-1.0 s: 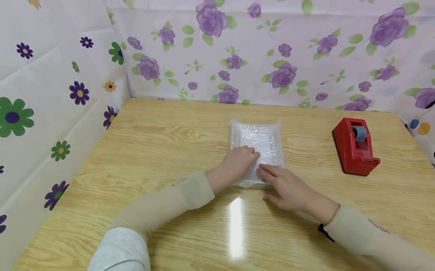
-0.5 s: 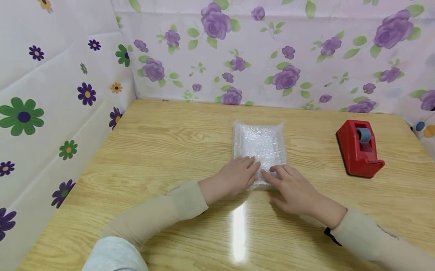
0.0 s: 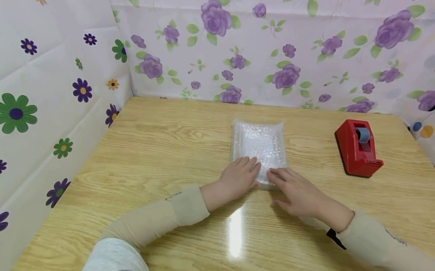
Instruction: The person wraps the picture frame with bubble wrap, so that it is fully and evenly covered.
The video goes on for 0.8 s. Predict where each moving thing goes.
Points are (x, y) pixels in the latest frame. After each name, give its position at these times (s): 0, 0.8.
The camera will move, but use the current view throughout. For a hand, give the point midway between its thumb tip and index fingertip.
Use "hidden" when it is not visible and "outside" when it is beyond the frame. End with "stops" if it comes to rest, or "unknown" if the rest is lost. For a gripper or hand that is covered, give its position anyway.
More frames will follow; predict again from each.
right hand: (265, 185) (299, 161)

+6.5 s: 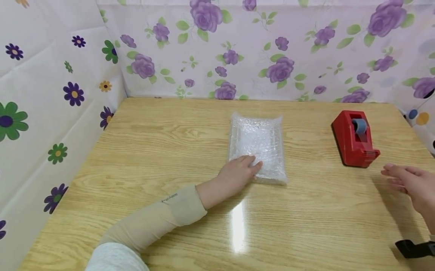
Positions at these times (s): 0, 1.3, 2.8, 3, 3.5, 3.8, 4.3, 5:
strip of clear adhesive tape: hidden (367, 151) (363, 175) (356, 174) (347, 172) (339, 168) (316, 165) (289, 152)

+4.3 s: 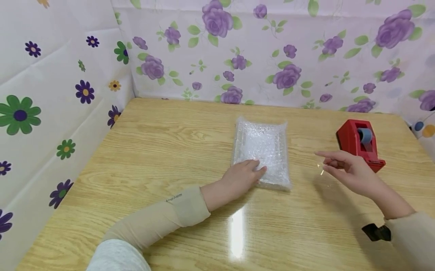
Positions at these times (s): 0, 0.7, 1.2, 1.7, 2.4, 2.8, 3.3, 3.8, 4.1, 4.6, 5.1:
strip of clear adhesive tape: (322, 171) (295, 158) (273, 147) (256, 146) (243, 146) (241, 148) (240, 149) (241, 148) (242, 149) hidden hidden
right hand: (315, 160) (289, 141) (270, 143) (254, 141) (242, 142) (239, 144) (237, 147) (239, 146) (241, 148) (246, 153) (252, 156)

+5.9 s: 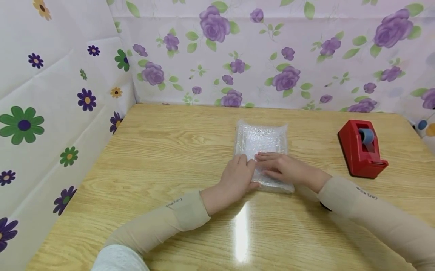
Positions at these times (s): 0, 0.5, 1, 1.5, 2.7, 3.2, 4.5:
left hand: (251, 176) (250, 180) (233, 156) (230, 151) (226, 156) (222, 155) unknown
right hand: (256, 167) (252, 174) (249, 178) stops

